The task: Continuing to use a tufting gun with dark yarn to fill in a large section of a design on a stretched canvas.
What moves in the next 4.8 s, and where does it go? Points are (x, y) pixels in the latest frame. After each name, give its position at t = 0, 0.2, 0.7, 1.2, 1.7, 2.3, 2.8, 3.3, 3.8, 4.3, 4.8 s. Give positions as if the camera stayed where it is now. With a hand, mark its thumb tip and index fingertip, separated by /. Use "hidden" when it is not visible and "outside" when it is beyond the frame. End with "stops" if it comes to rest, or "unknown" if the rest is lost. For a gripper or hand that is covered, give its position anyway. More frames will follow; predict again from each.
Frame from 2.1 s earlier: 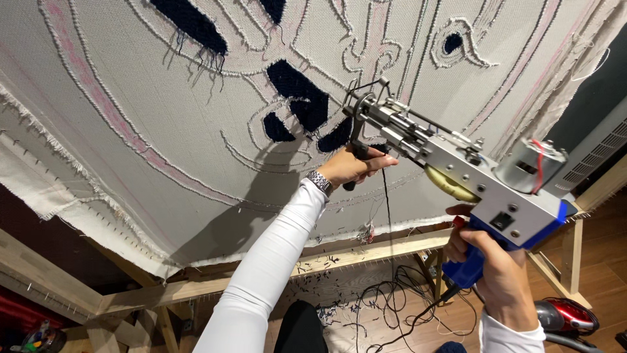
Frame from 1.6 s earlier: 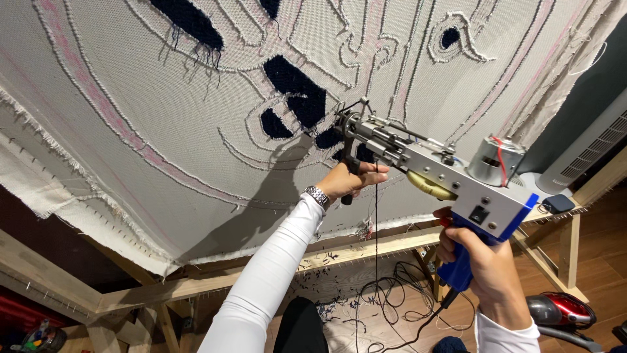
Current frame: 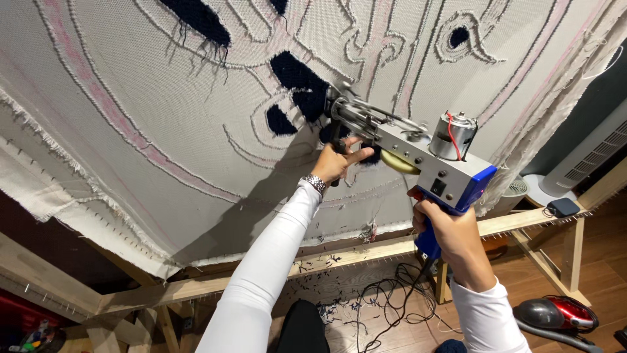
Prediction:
silver and blue tufting gun: (416, 157) (418, 157) (420, 148) (440, 164) (464, 220) (409, 283) (347, 317) (321, 343) (316, 340) (320, 348) outside
dark yarn strand: (359, 191) (379, 191) (375, 195) (347, 274) (347, 274) (347, 274) (347, 274) (347, 274) (347, 274) (344, 275) (354, 274)
left hand: (375, 154)/(364, 139) (375, 150)/(364, 135) (377, 146)/(366, 132) (376, 148)/(377, 154) (393, 199)/(381, 214) (333, 268)/(324, 275) (288, 331)/(285, 347) outside outside/(274, 348) outside outside
right hand: (417, 212)/(413, 205) (419, 213)/(419, 205) (419, 203)/(422, 191) (434, 215)/(434, 211) (488, 262)/(477, 267) (398, 318)/(394, 319) (356, 352)/(364, 334) outside (361, 281)/(360, 280) (338, 271)/(341, 267) (355, 266)/(357, 262)

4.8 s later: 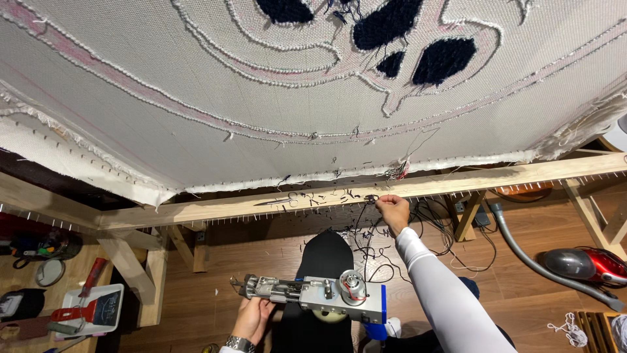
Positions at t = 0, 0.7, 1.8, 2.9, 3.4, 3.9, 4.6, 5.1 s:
silver and blue tufting gun: (326, 297) (326, 293) (326, 336) stops
dark yarn strand: (370, 211) (375, 210) (419, 185) (285, 237) (262, 268) (257, 284) (261, 278) (259, 277)
wire threader with red and white tassel: (399, 170) (399, 170) (408, 164) (279, 290) (239, 300) hidden hidden hidden
left hand: (267, 292)/(271, 285) (272, 284)/(271, 272) (204, 284)/(197, 266) (270, 247)/(275, 232) (248, 281)/(257, 288) (247, 288)/(252, 291) (257, 291)/(256, 272) (258, 291)/(258, 274)
right hand: (373, 203)/(376, 199) (378, 199)/(373, 201) (426, 131)/(424, 139) (292, 244)/(283, 240) (274, 282)/(268, 277) (262, 293)/(260, 290) (269, 289)/(268, 282) (269, 287)/(267, 282)

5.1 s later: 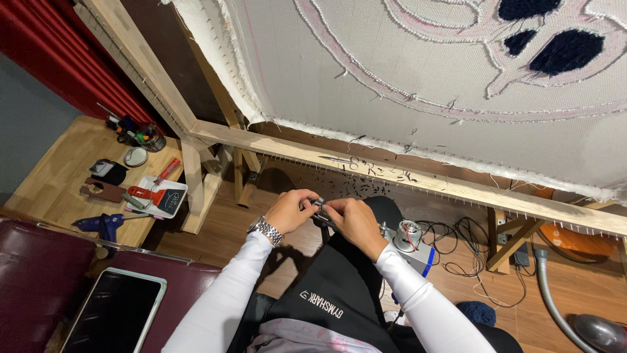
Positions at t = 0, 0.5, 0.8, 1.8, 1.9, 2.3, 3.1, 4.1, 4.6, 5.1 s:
dark yarn strand: (319, 203) (321, 201) (322, 202) (319, 200) (317, 199) (323, 184) (328, 186) (307, 193) stops
wire threader with red and white tassel: hidden (285, 238) (283, 238) (284, 241) (284, 240) (280, 239) (281, 246) (283, 229) (275, 224) (270, 217)
left hand: (315, 213)/(317, 202) (314, 209)/(321, 201) (315, 208)/(323, 201) (315, 206)/(320, 202) (313, 204)/(318, 202) (282, 199)/(293, 194) (298, 209)/(301, 203) (301, 206)/(303, 197) stops
right hand: (329, 211)/(325, 209) (323, 211)/(323, 203) (322, 215)/(327, 205) (321, 212)/(320, 198) (319, 210)/(318, 200) (325, 166)/(322, 167) (328, 182)/(328, 184) (302, 194)/(305, 195) (300, 198)/(302, 197) (297, 202)/(300, 200)

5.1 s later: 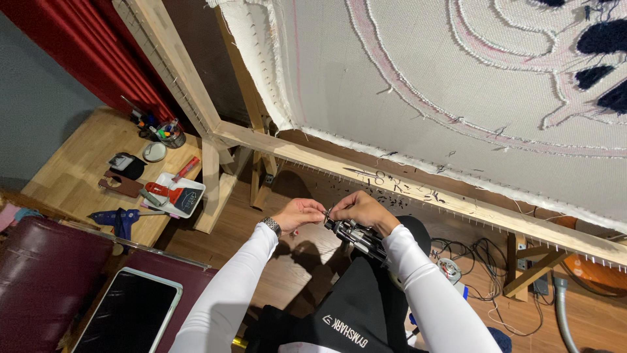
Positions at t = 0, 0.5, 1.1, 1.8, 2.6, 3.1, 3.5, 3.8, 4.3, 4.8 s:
dark yarn strand: (329, 212) (336, 207) (343, 208) (335, 205) (333, 209) (330, 211) (329, 213) (326, 213) (313, 221) (327, 215)
wire threader with red and white tassel: (294, 232) (309, 233) (312, 235) (310, 235) (311, 237) (311, 239) (306, 244) (293, 249) (275, 255) (298, 226)
left hand: (329, 221)/(330, 210) (333, 214)/(335, 206) (334, 217)/(338, 209) (332, 217)/(336, 208) (332, 234)/(329, 227) (324, 223)/(327, 211) (324, 224)/(325, 216) (320, 224)/(321, 221) (294, 233)/(294, 230) (257, 220)/(256, 217)
right hand: (324, 220)/(326, 217) (331, 214)/(336, 213) (341, 212)/(338, 207) (337, 214)/(332, 212) (334, 213)/(332, 211) (332, 214)/(331, 212) (330, 218)/(330, 216) (329, 222)/(329, 217) (333, 224)/(331, 223) (333, 224)/(331, 223)

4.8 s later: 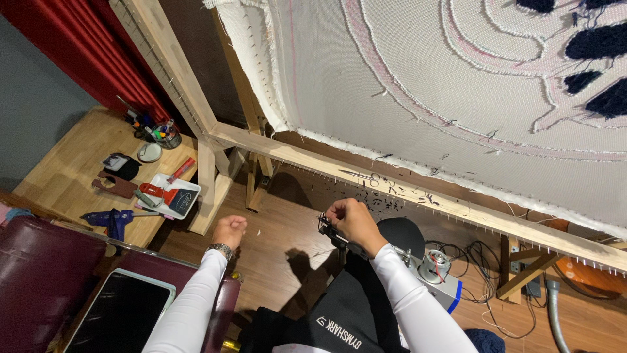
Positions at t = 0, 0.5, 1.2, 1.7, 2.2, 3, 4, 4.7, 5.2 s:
silver and blue tufting gun: (404, 259) (404, 259) (404, 259) (401, 262) (400, 263) (433, 224) (578, 262) (478, 197) (467, 205)
dark yarn strand: (324, 217) (351, 226) (351, 226) (351, 226) (351, 226) (351, 226) (464, 268) (538, 304) (625, 238)
wire threader with red and white tassel: (296, 228) (322, 194) (346, 192) (453, 180) (446, 176) (449, 185) hidden hidden hidden
left hand: (254, 222)/(254, 218) (328, 194)/(330, 185) (344, 189)/(345, 179) (339, 253)/(339, 241) (351, 241)/(348, 234) (360, 217)/(361, 217) (446, 217)/(442, 221) (370, 170)/(369, 171) (365, 167)/(360, 185)
right hand: (331, 225)/(328, 224) (332, 181)/(331, 176) (392, 166)/(386, 164) (499, 175)/(491, 168) (514, 170)/(512, 163) (486, 212)/(471, 215) (487, 260)/(490, 277) outside outside

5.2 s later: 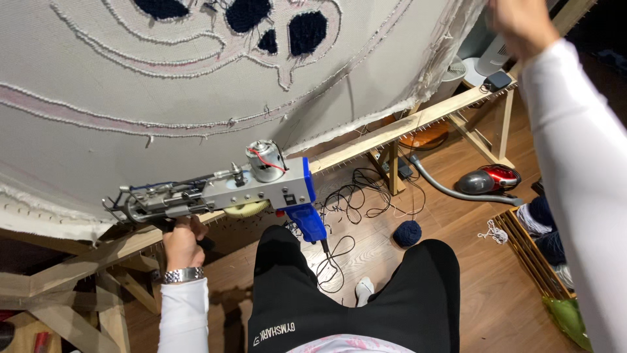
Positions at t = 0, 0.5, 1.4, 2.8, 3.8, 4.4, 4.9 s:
silver and blue tufting gun: (240, 191) (270, 195) (303, 180) (384, 114) (398, 87) (393, 80) (367, 94)
dark yarn strand: (367, 123) (363, 92) (322, 241) (297, 172) (305, 160) (297, 167) (294, 170)
left hand: (186, 208)/(193, 225) (216, 212)/(223, 222) (245, 207)/(246, 203) (300, 142)/(308, 131) (308, 130)/(318, 129) (304, 124)/(317, 120) (297, 105)/(307, 110)
right hand: outside outside/(355, 12) (346, 230)/(336, 219) (408, 146)/(402, 141) (433, 124)/(421, 116) (434, 117)/(419, 107) (399, 140)/(403, 144)

